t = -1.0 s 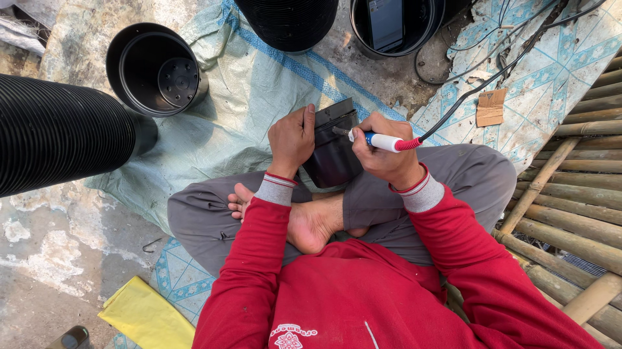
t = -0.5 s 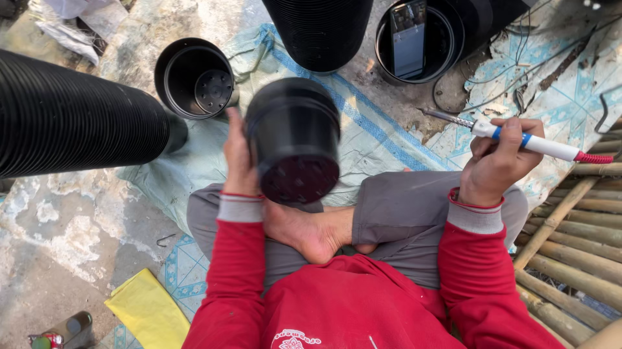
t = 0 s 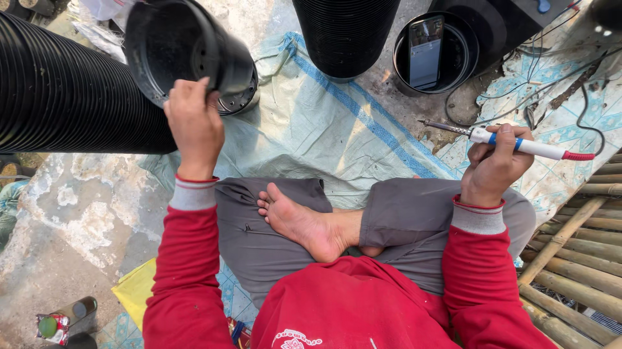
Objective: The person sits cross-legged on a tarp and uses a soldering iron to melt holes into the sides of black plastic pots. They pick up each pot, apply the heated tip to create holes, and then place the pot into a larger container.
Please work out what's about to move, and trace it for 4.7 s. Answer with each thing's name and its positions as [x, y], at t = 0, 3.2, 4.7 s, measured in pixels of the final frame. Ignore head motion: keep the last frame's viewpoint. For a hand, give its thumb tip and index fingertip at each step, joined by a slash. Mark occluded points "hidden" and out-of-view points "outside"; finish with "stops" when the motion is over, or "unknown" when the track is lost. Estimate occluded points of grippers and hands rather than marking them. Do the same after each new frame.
white and blue soldering iron: [507, 142] [508, 142] [441, 131]
nested black plastic pots: [187, 53] [227, 78] [227, 78]
nested black plastic pots: hidden outside [374, 174]
left hand: [215, 92]/[208, 82] [92, 90]/[69, 80] [356, 140]/[347, 153]
right hand: [510, 125]/[499, 135] [515, 136]/[507, 126] [439, 122]/[429, 119]

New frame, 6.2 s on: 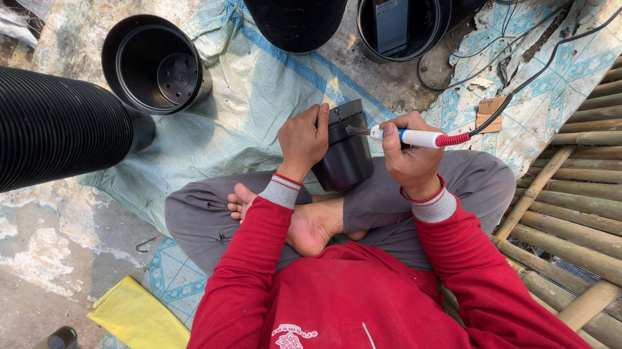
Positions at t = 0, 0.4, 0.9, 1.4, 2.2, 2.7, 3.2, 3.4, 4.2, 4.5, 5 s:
white and blue soldering iron: [403, 137] [401, 136] [402, 137] [397, 134] [381, 136] [438, 96] [418, 100] [405, 106] [425, 139] [401, 144] [398, 142]
nested black plastic pots: [340, 147] [340, 147] [341, 146] [340, 147] [341, 151] [339, 153] [354, 169] [359, 168] [338, 149] stops
left hand: [326, 105]/[320, 124] [327, 104]/[321, 125] [328, 105]/[321, 124] [327, 104]/[321, 126] [327, 107]/[319, 127] [301, 113]/[301, 130] [294, 130]/[313, 112] [346, 145]/[345, 134] [319, 104]/[318, 122] stops
right hand: [388, 123]/[389, 127] [386, 123]/[386, 128] [388, 123]/[388, 129] [380, 123]/[382, 127] [361, 127]/[371, 131] [439, 85]/[428, 84] [426, 93]/[412, 93] [404, 98]/[395, 97] [405, 124]/[405, 128] [382, 132]/[385, 133] [381, 132]/[384, 133]

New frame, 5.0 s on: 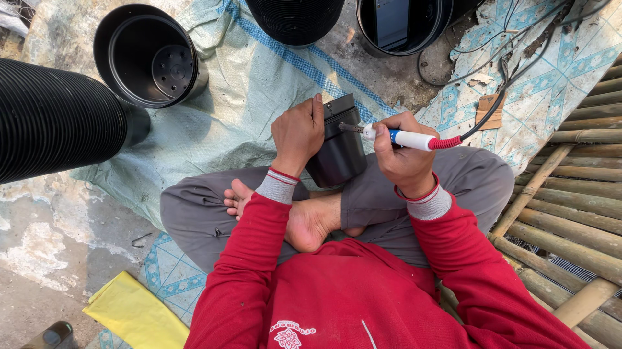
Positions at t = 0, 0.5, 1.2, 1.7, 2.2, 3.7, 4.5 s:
white and blue soldering iron: [397, 137] [386, 133] [375, 138] [446, 97] [425, 88] [417, 136] [398, 140]
nested black plastic pots: [335, 142] [334, 144] [334, 146] [338, 144] [357, 165] [335, 142] [336, 141]
left hand: [320, 96]/[315, 119] [321, 98]/[315, 122] [319, 98]/[316, 119] [302, 101]/[302, 123] [292, 123]/[317, 112] [313, 97]/[312, 116] [319, 95]/[318, 111]
right hand: [379, 126]/[382, 127] [367, 122]/[373, 126] [356, 126]/[365, 128] [443, 85]/[433, 85] [437, 80]/[419, 81] [399, 123]/[399, 124] [381, 128]/[382, 131]

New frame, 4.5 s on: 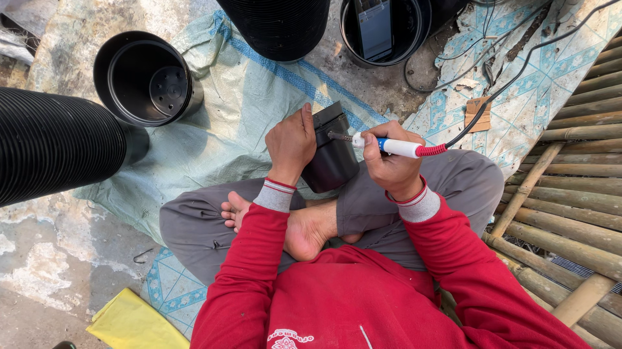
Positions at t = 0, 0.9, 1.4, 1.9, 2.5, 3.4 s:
white and blue soldering iron: [385, 144] [372, 146] [364, 145] [394, 144] [463, 102] [450, 96]
nested black plastic pots: [328, 149] [326, 149] [327, 149] [325, 150] [231, 155] [86, 56]
left hand: [308, 106]/[309, 121] [308, 105]/[308, 126] [305, 106]/[305, 118] [301, 107]/[302, 122] [169, 129]/[189, 116] [143, 104]/[132, 94]
right hand: [367, 134]/[369, 137] [353, 134]/[358, 137] [347, 136]/[353, 137] [376, 132]/[376, 135] [465, 87]/[455, 98] [452, 79]/[444, 91]

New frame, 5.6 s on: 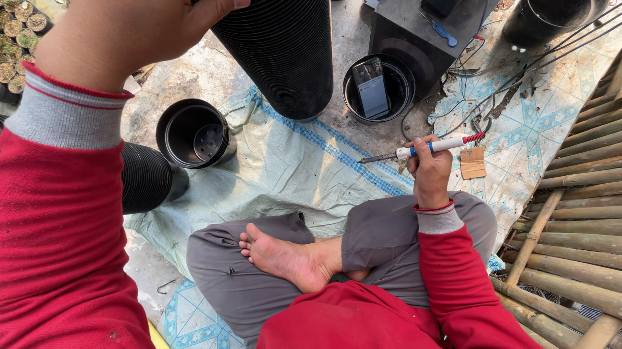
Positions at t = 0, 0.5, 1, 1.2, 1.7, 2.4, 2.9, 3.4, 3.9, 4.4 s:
white and blue soldering iron: [423, 149] [421, 149] [439, 151] [422, 164] [373, 182] [376, 167] [412, 155] [397, 179] [387, 187] [382, 187]
nested black plastic pots: hidden hidden hidden [258, 169] [316, 205] [340, 222] [336, 199] stops
right hand: [419, 139]/[412, 147] [418, 139]/[412, 147] [435, 143]/[427, 139] [425, 160]/[418, 149] [371, 188]/[366, 170] [374, 163]/[366, 160] [390, 147]/[390, 145] [381, 169]/[381, 171] [369, 176]/[372, 179] [366, 177]/[369, 181]

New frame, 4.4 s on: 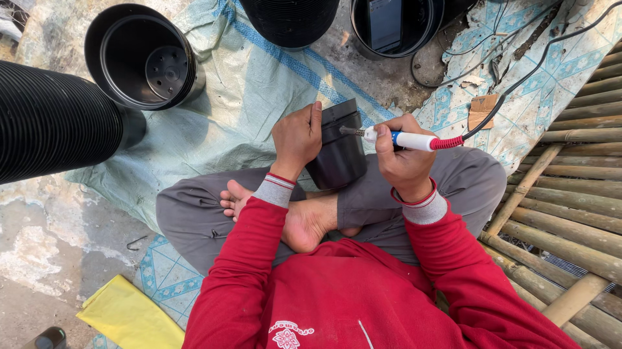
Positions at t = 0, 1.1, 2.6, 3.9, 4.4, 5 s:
white and blue soldering iron: [398, 139] [386, 138] [411, 98] [417, 138] [406, 148] [390, 151]
nested black plastic pots: [335, 145] [333, 145] [347, 170] [330, 148] stops
left hand: [318, 103]/[316, 123] [318, 101]/[316, 122] [273, 115]/[303, 108] [305, 105]/[302, 126] stops
right hand: [381, 125]/[383, 130] [366, 125]/[373, 131] [419, 89]/[402, 92] [400, 121]/[401, 126] [389, 132]/[390, 137] [372, 136]/[376, 141]

